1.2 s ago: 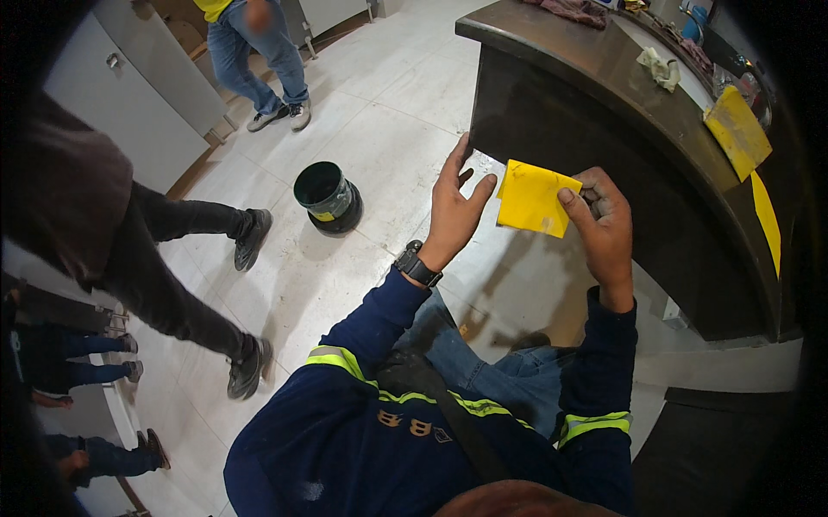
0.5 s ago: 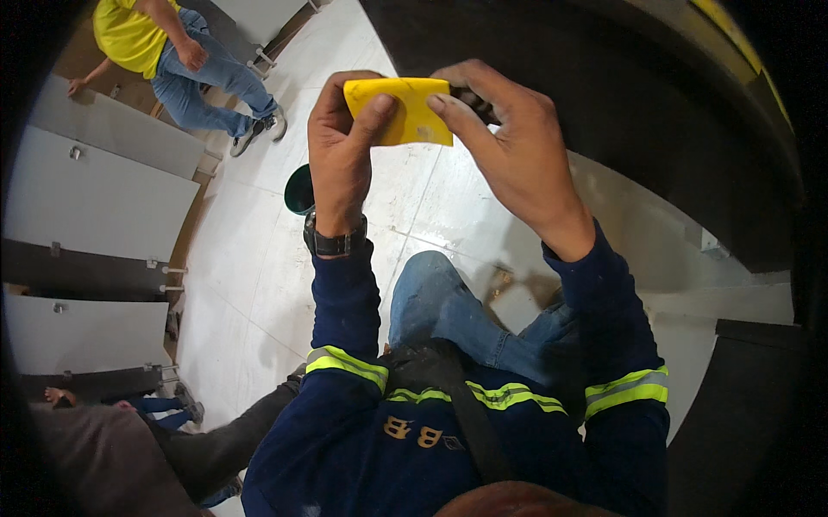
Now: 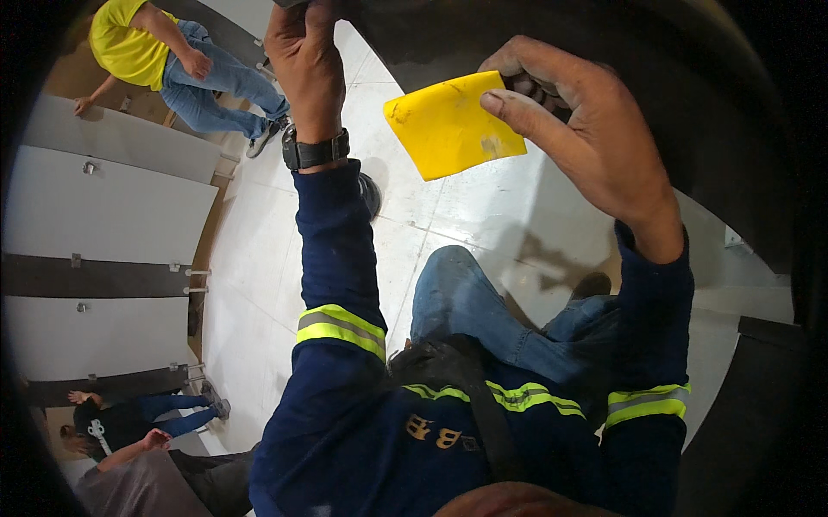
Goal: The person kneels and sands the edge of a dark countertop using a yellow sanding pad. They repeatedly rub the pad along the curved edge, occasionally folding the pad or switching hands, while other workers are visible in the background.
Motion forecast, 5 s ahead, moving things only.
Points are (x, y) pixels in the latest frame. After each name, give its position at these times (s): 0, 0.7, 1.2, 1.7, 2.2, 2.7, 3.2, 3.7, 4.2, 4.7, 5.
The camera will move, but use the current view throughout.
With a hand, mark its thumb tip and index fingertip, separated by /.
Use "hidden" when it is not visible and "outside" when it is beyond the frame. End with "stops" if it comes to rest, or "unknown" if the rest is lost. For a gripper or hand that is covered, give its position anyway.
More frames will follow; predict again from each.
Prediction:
folded yellow sanding pad: (453, 124) (380, 102) (377, 25) (394, 28) outside (405, 24) (383, 27) (384, 29) (399, 52) (378, 18) (399, 20)
left hand: (314, 1)/outside (387, 102)/(377, 75) (341, 4)/outside outside/(373, 1) outside (379, 5)/(383, 12) (361, 8)/(379, 17) (364, 15)/(378, 21) (375, 21)/(384, 31) (368, 14)/(375, 19) (381, 9)/(386, 18)
right hand: (490, 111)/(483, 86) (405, 105)/(401, 77) unknown

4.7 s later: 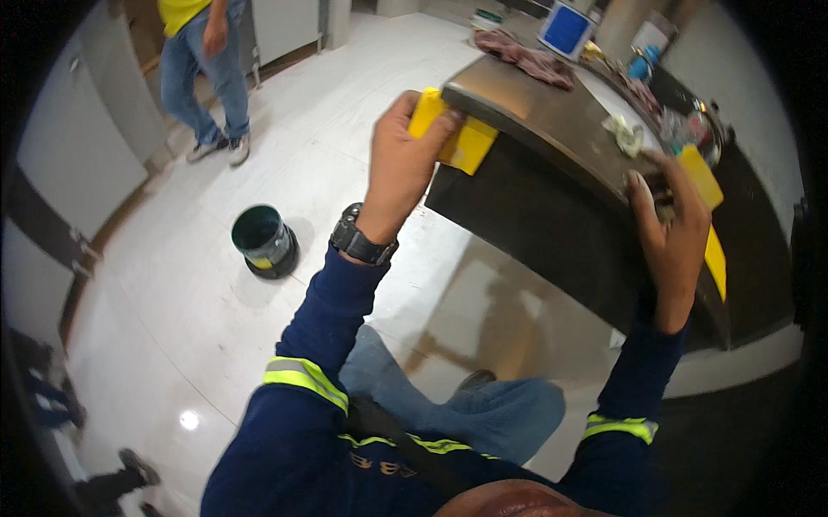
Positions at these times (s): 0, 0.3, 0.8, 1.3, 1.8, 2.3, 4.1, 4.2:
folded yellow sanding pad: (453, 132) (460, 139) (472, 133) (458, 151) (461, 138) (366, 147) (433, 130) (428, 164)
left hand: (455, 128)/(444, 127) (460, 128)/(446, 130) (470, 124)/(453, 124) (465, 125)/(449, 127) (460, 133)/(445, 135) (366, 146)/(383, 125) (441, 127)/(429, 116) (451, 139)/(432, 137)

